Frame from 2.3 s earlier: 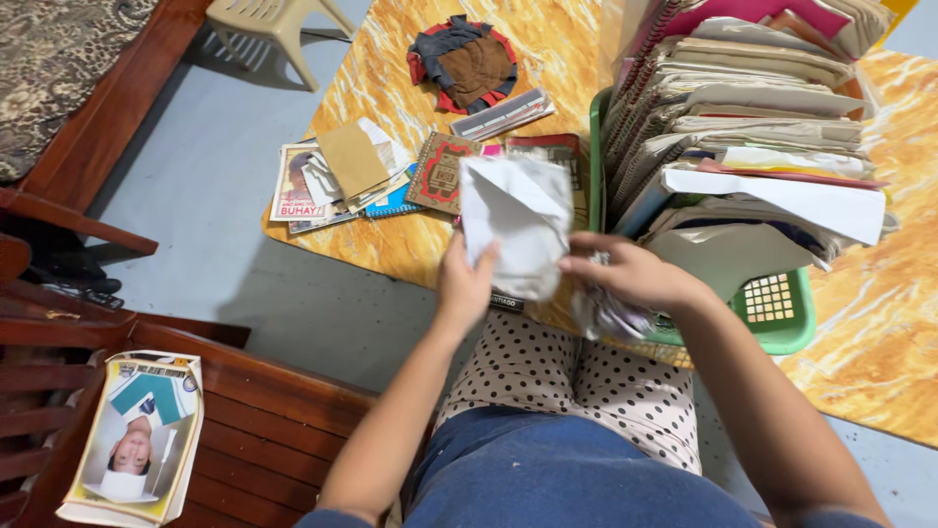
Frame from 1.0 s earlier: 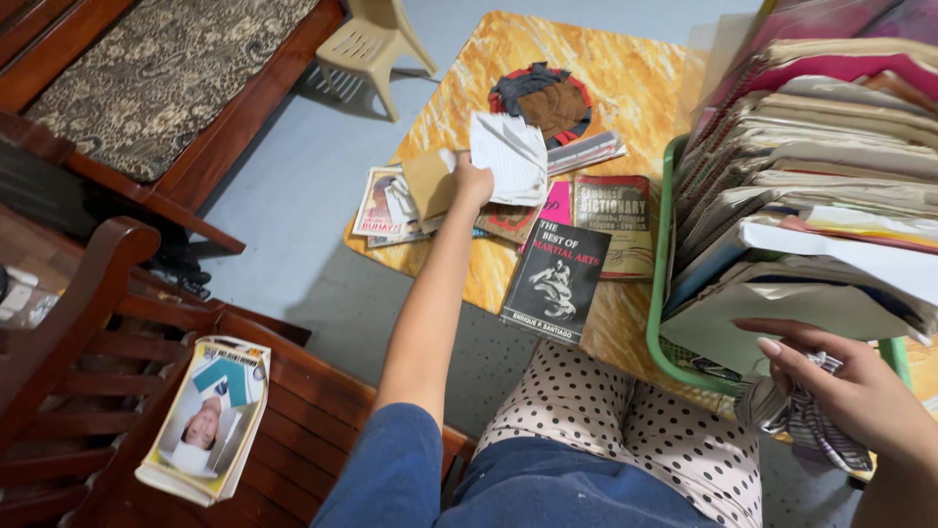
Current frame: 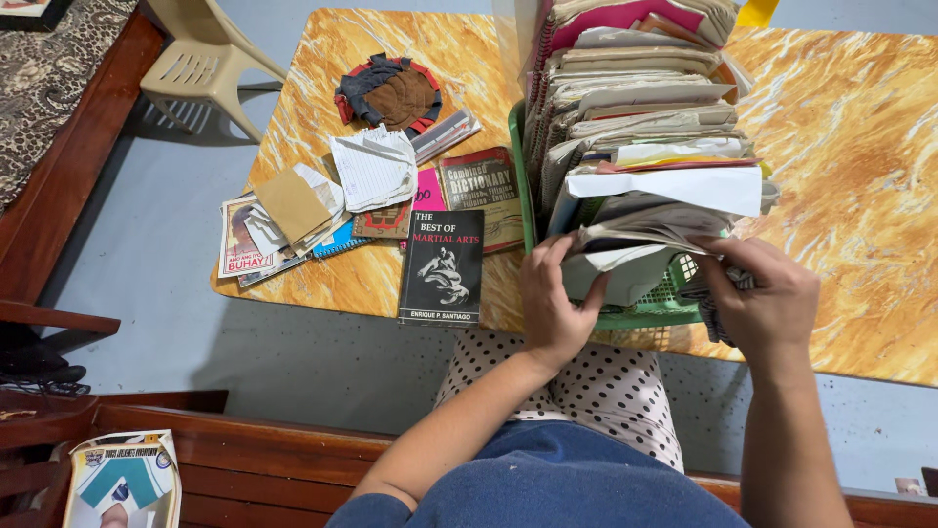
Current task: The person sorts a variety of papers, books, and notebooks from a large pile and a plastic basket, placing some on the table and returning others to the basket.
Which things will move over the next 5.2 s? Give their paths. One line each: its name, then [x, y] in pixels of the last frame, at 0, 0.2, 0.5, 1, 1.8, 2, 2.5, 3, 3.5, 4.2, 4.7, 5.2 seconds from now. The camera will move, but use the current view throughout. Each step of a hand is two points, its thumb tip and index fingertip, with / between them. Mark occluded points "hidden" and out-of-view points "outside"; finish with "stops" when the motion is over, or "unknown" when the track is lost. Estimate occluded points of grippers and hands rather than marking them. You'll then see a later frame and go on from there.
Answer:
striped cleaning cloth: [718, 301] [707, 295] [707, 293] [692, 272] [628, 259] [594, 245] [473, 266] [474, 219] [457, 196] [495, 259] [500, 261] [495, 240]
loose white sheet: [623, 270] [628, 264] [636, 276] [433, 164] [364, 168] [364, 168] [364, 168] [364, 168] [378, 133] [394, 260] [400, 265] hidden
worn blue notebook: hidden [630, 229] [630, 229] [628, 243] [551, 214] [446, 203] [392, 269] [391, 282] [384, 285] [298, 301] [303, 298] [323, 285]
left hand: [609, 275]/[568, 236] [608, 279]/[581, 249] [583, 278]/[588, 266] [381, 147]/[370, 145] [528, 261]/[533, 249] [420, 245]/[434, 244] [378, 264]/[377, 263] [481, 278]/[401, 251] [392, 286]/[403, 292] [327, 317]/[349, 302] [367, 294]/[385, 288] [374, 178]/[344, 180]
right hand: [702, 253]/[709, 246] [690, 253]/[701, 231] [675, 249]/[688, 207] [651, 247]/[679, 208] [614, 214]/[627, 172] [615, 194]/[609, 175] [466, 285]/[462, 271] [451, 181]/[461, 168] [446, 136]/[457, 138] [450, 244]/[461, 222] [451, 249]/[460, 232] [458, 204]/[464, 199]

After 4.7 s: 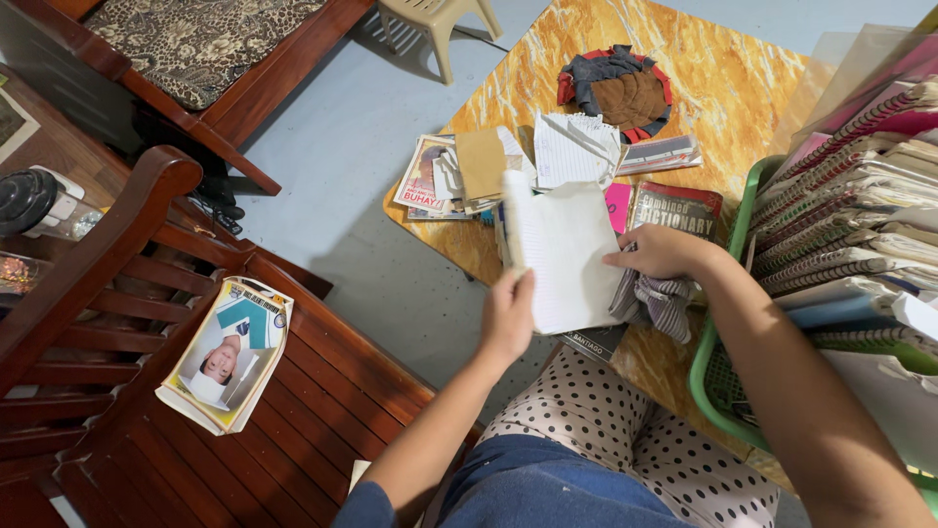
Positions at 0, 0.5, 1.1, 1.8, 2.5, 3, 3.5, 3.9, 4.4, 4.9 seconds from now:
bundle of torn lined pages: [576, 150] [587, 150] [631, 151] [642, 125] [601, 156] [597, 163] [609, 179] [608, 184] [607, 191] [656, 145]
striped cleaning cloth: [654, 296] [658, 274] [649, 245] [660, 227] [648, 250] [650, 251] [653, 266] [658, 251] [658, 269] [663, 240]
worn blue notebook: [542, 261] [592, 264] [592, 264] [592, 264] [592, 264] [592, 264] [592, 264] [592, 264] [592, 264] [568, 248]
left hand: [527, 269]/[539, 271] [566, 159]/[535, 149] [601, 147]/[582, 143] [593, 126]/[590, 127] [568, 168]/[573, 154] [562, 175]/[563, 161] [579, 183]/[582, 185] [577, 186]/[585, 172] [584, 204]/[577, 184] [593, 278]/[592, 285]
right hand: [610, 262]/[622, 248] [639, 221]/[645, 218] [652, 180]/[663, 174] [689, 157]/[693, 161] [646, 172]/[640, 171] [670, 160]/[643, 177] [624, 187]/[617, 199] [639, 180]/[627, 194] [625, 201]/[620, 195] [669, 168]/[666, 168]

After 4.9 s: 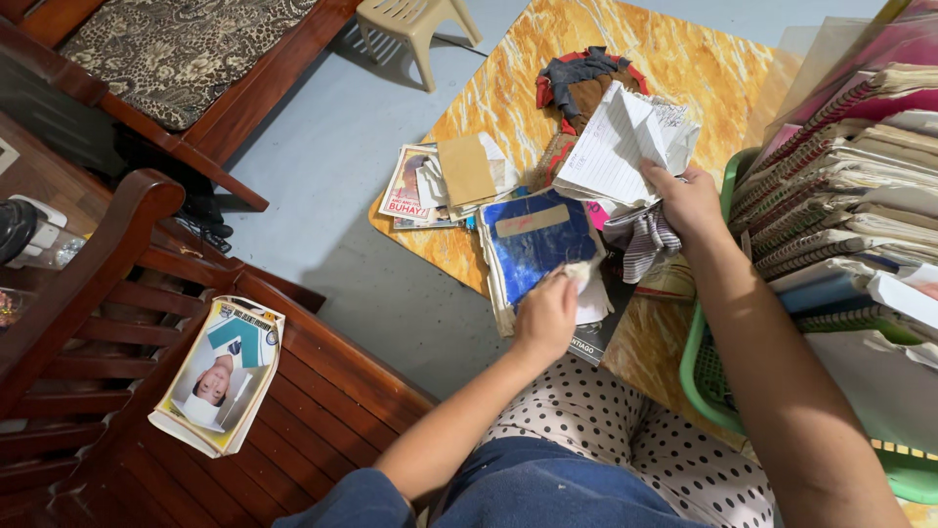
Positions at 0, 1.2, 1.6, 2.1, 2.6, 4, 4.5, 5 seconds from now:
bundle of torn lined pages: [627, 147] [561, 247] hidden hidden hidden hidden hidden hidden
striped cleaning cloth: [643, 239] [642, 294] [618, 288] [595, 265] [580, 226] [546, 226] stops
worn blue notebook: [539, 257] [518, 274] [529, 261] [517, 240] stops
left hand: [576, 282]/[576, 288] [471, 303]/[479, 295] [574, 309]/[560, 295] [595, 267]/[582, 246] [572, 226]/[547, 209] [529, 247]/[535, 224] [463, 276]/[477, 271] [392, 404]/[379, 403]
right hand: [645, 167]/[642, 168] [581, 242]/[597, 244] [590, 223]/[595, 226] [621, 187]/[594, 201] [666, 177]/[647, 215] [594, 231]/[600, 207] [566, 289]/[570, 245] [548, 268]/[539, 246]

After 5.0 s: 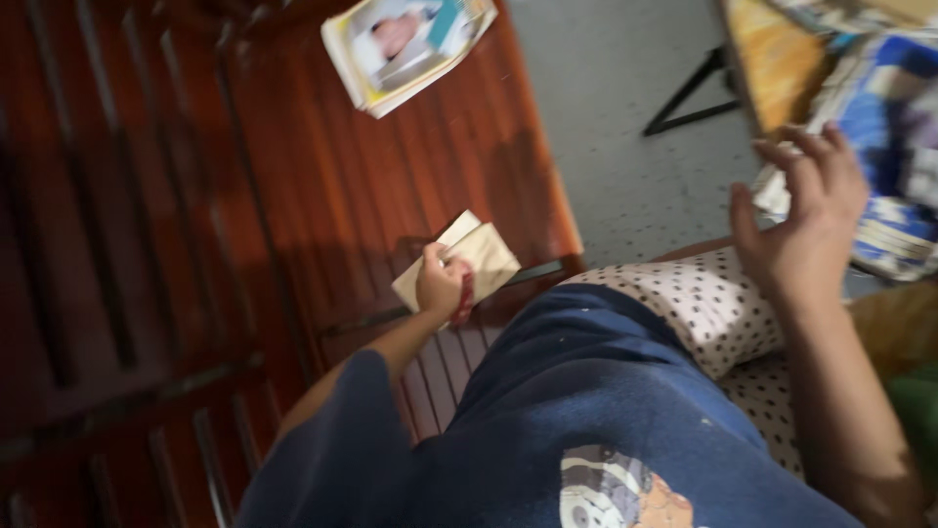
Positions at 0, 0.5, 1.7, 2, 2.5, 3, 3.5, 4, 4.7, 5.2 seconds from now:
red floral pouch: [463, 293] [443, 337] [462, 308] [456, 308] [454, 303] [446, 304] [451, 325] stops
left hand: [456, 255]/[442, 247] [446, 325]/[418, 312] [425, 300]/[417, 307] [422, 315]/[416, 302] [458, 300]/[454, 293] [447, 297]/[426, 295] [451, 258]/[452, 252] [779, 336]/[793, 308] outside outside
right hand: [747, 200]/[763, 169] [685, 193]/[683, 169] [684, 196]/[687, 172] [688, 199]/[686, 171] [681, 195]/[685, 171] [680, 197]/[686, 171] [684, 225]/[686, 190] [766, 390]/[795, 320] outside outside

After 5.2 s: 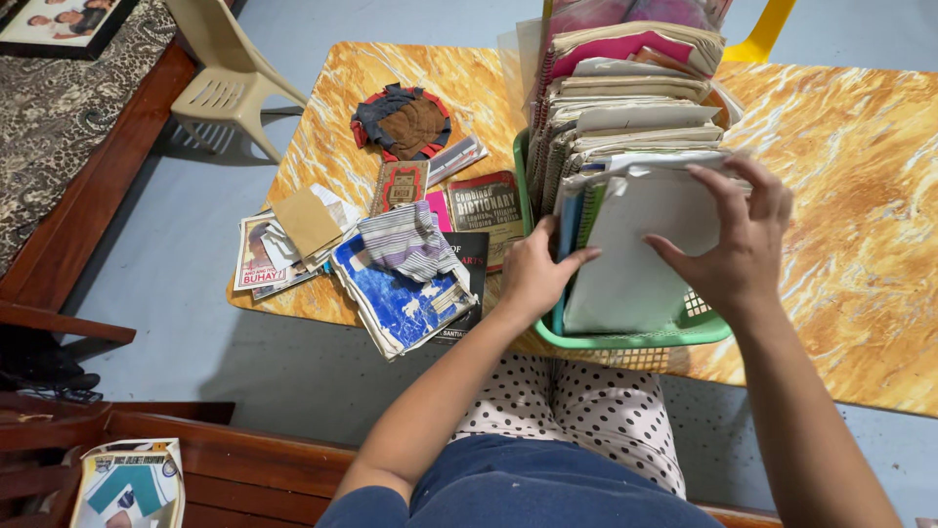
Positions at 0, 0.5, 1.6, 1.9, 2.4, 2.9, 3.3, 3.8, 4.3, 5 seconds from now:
striped cleaning cloth: [409, 241] [409, 241] [409, 241] [409, 241] [409, 241] [405, 237] [402, 234] [398, 268] [388, 250] [419, 160]
white paper booklet: [638, 249] [634, 282] [651, 290] [659, 286] [603, 275] [453, 212] [319, 285] [410, 263] [389, 284] [361, 268]
green spiral notebook: [591, 213] [591, 213] [640, 253] [640, 252] [549, 254] [300, 248] [193, 322] [306, 275] [346, 307] [346, 307]
left hand: [599, 249]/[564, 228] [614, 276]/[570, 220] [608, 287]/[588, 246] [602, 289]/[579, 242] [561, 295]/[557, 282] [430, 297]/[431, 281] [317, 339]/[314, 325] [392, 302]/[384, 289] [452, 328]/[378, 278] [397, 306]/[394, 268]
right hand: [649, 236]/[683, 182] [649, 260]/[673, 222] [667, 317]/[699, 272] [676, 299]/[684, 283] [633, 285]/[639, 274] [484, 204]/[483, 183] [412, 268]/[403, 227] [411, 277]/[389, 259] [402, 274]/[380, 255] [441, 172]/[438, 151]

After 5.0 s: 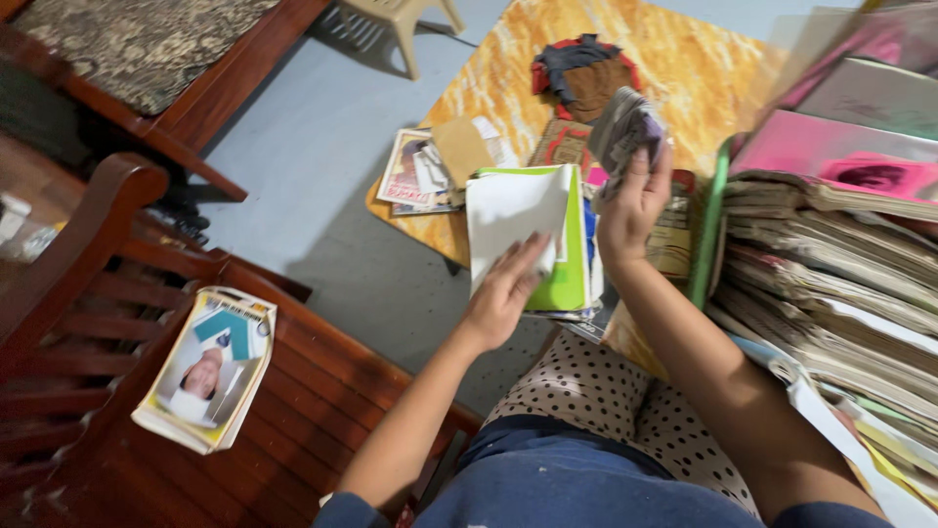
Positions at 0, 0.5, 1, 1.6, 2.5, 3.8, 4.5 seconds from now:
striped cleaning cloth: [627, 135] [538, 164] [544, 205] [616, 165] [616, 150] [565, 142] [588, 129]
white paper booklet: [516, 227] [494, 232] [394, 184] [521, 237] [525, 223] [480, 249] [546, 250]
green spiral notebook: [561, 264] [561, 264] [561, 264] [561, 264] [549, 183] [525, 235] [621, 291]
left hand: [542, 281]/[546, 239] [441, 246]/[475, 218] [317, 244]/[323, 193] [549, 325]/[552, 253] [504, 254]/[507, 226] [499, 242]/[509, 230] [593, 343]/[622, 273]
right hand: [642, 155]/[645, 131] [540, 199]/[529, 174] [533, 231]/[526, 200] [628, 168]/[619, 161] [641, 162]/[638, 137] [560, 180]/[554, 131] [623, 112]/[605, 100]

